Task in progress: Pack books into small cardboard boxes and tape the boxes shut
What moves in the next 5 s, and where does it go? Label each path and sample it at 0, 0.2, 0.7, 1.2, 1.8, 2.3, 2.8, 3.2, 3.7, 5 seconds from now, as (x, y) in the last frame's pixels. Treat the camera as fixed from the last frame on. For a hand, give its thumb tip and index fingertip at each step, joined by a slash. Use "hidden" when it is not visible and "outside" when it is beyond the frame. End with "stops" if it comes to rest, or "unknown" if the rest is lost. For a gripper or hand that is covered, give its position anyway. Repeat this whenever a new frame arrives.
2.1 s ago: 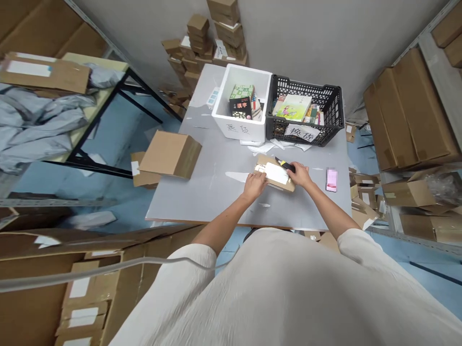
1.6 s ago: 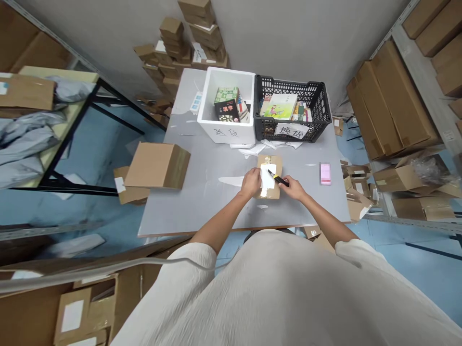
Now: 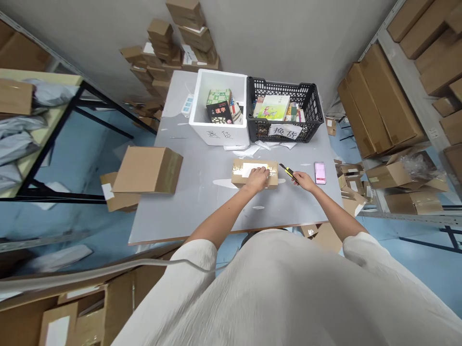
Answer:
small taped cardboard box with white label: (255, 173) (255, 173) (255, 174) (255, 174) (256, 173) (256, 173) (255, 173) (255, 173) (255, 174) (263, 194)
left hand: (267, 186)/(271, 175) (266, 186)/(270, 175) (266, 186)/(270, 175) (266, 186)/(270, 175) (266, 186)/(271, 173) (263, 174)/(269, 163) (264, 173)/(270, 166) (266, 174)/(270, 162) (266, 175)/(269, 163) (249, 183)/(249, 177)
right hand: (290, 172)/(291, 178) (291, 175)/(292, 176) (291, 171)/(287, 171) (290, 175)/(288, 178) (289, 181)/(291, 182) (292, 177)/(289, 176) (290, 182)/(286, 175) (288, 181)/(285, 175) (292, 177)/(293, 172) (281, 179)/(284, 175)

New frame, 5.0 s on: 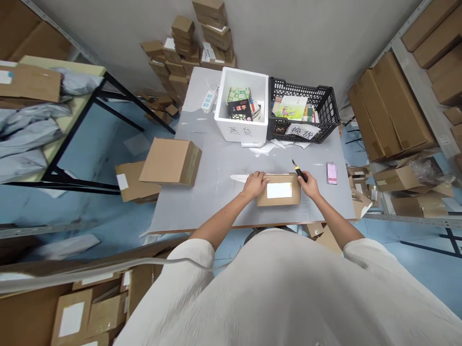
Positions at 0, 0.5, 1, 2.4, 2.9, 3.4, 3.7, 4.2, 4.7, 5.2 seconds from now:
small taped cardboard box with white label: (279, 189) (278, 181) (279, 180) (277, 166) (276, 165) (276, 165) stops
black and yellow utility knife: (300, 172) (299, 176) (297, 176) (277, 163) (272, 162) (273, 162) (274, 161) (275, 162) (290, 163) (309, 163)
left hand: (266, 179)/(265, 173) (269, 196)/(267, 176) (266, 192)/(268, 180) (265, 179)/(272, 171) (265, 180)/(272, 172) (265, 180)/(272, 172) (265, 180)/(271, 173) (264, 179)/(271, 172) (265, 177)/(270, 173) (267, 173)/(269, 168)
right hand: (298, 175)/(299, 173) (298, 180)/(297, 178) (297, 181)/(297, 177) (279, 164)/(277, 165) (275, 162)/(275, 165) (276, 161)/(275, 164) (277, 162)/(276, 164) (279, 162)/(278, 163) (292, 162)/(293, 166) (309, 164)/(308, 166)

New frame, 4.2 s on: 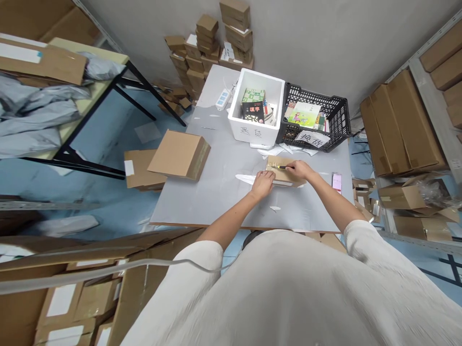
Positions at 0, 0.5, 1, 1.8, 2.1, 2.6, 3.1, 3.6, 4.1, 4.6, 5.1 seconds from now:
black and yellow utility knife: (282, 167) (297, 170) (316, 172) (317, 174) (313, 172) (310, 172) (316, 181) (317, 175) (313, 177) stops
left hand: (270, 183)/(277, 177) (270, 182)/(276, 177) (273, 177)/(275, 173) (289, 182)/(292, 172) (288, 183)/(291, 172) (287, 183)/(292, 172) (289, 183)/(292, 173) (292, 174)/(294, 167) (290, 172)/(297, 162) stops
right hand: (287, 168)/(285, 169) (300, 170)/(299, 173) (316, 173)/(314, 175) (320, 177)/(320, 178) (317, 174)/(314, 175) (314, 174)/(311, 177) (315, 182)/(315, 185) (319, 175)/(319, 179) (315, 182)/(312, 177) stops

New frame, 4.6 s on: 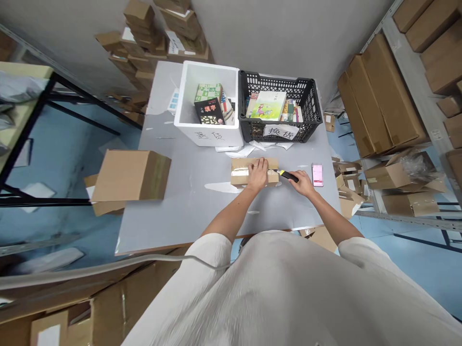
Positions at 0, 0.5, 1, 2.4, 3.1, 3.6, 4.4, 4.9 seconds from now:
black and yellow utility knife: (288, 175) (288, 174) (289, 173) (268, 163) (273, 177) (266, 160) (278, 176) (287, 174)
left hand: (264, 171)/(268, 160) (265, 171)/(267, 161) (265, 172)/(268, 160) (251, 189)/(256, 182) (257, 180)/(258, 173) (273, 190)/(267, 172) (258, 190)/(267, 174) (266, 189)/(270, 179)
right hand: (288, 178)/(287, 173) (289, 177)/(287, 172) (290, 176)/(288, 171) (269, 167)/(271, 164) (273, 182)/(274, 178) (267, 163)/(267, 161) (279, 181)/(279, 179) (289, 177)/(289, 179)

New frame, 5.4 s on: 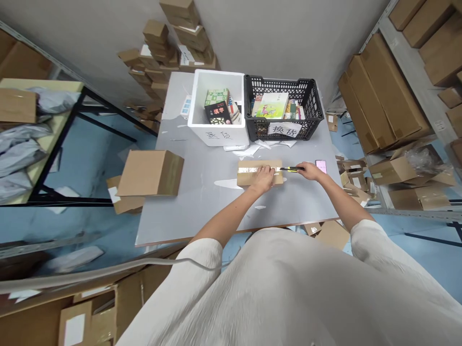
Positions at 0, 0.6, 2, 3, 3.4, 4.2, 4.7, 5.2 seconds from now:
black and yellow utility knife: (292, 169) (293, 172) (292, 175) (307, 164) (303, 169) (302, 172) (283, 191) (283, 191)
left hand: (272, 184)/(275, 173) (271, 184)/(274, 173) (270, 171)/(274, 159) (272, 171)/(273, 162) (264, 176)/(266, 167) (253, 180)/(250, 172) (249, 179)/(245, 166) (248, 181)/(241, 167)
right hand: (296, 171)/(294, 170) (294, 174)/(292, 174) (295, 180)/(292, 174) (306, 173)/(306, 167) (300, 180)/(302, 177) (295, 177)/(296, 174) (281, 178)/(279, 168) (281, 166)/(282, 154)

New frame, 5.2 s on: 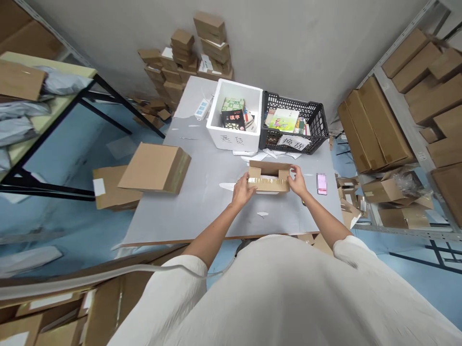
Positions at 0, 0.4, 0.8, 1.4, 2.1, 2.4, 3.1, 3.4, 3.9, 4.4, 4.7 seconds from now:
left hand: (255, 187)/(250, 172) (254, 188)/(254, 179) (253, 185)/(253, 182) (254, 199)/(269, 185) (253, 197)/(266, 188) (251, 195)/(256, 176) (254, 194)/(256, 166) stops
right hand: (288, 176)/(289, 164) (284, 170)/(282, 168) (284, 170)/(281, 168) (279, 183)/(282, 167) (277, 183)/(283, 168) (278, 183)/(283, 167) (279, 182)/(283, 168) (294, 181)/(294, 166) (296, 183)/(291, 179) (268, 187)/(267, 185) (265, 189)/(266, 187)

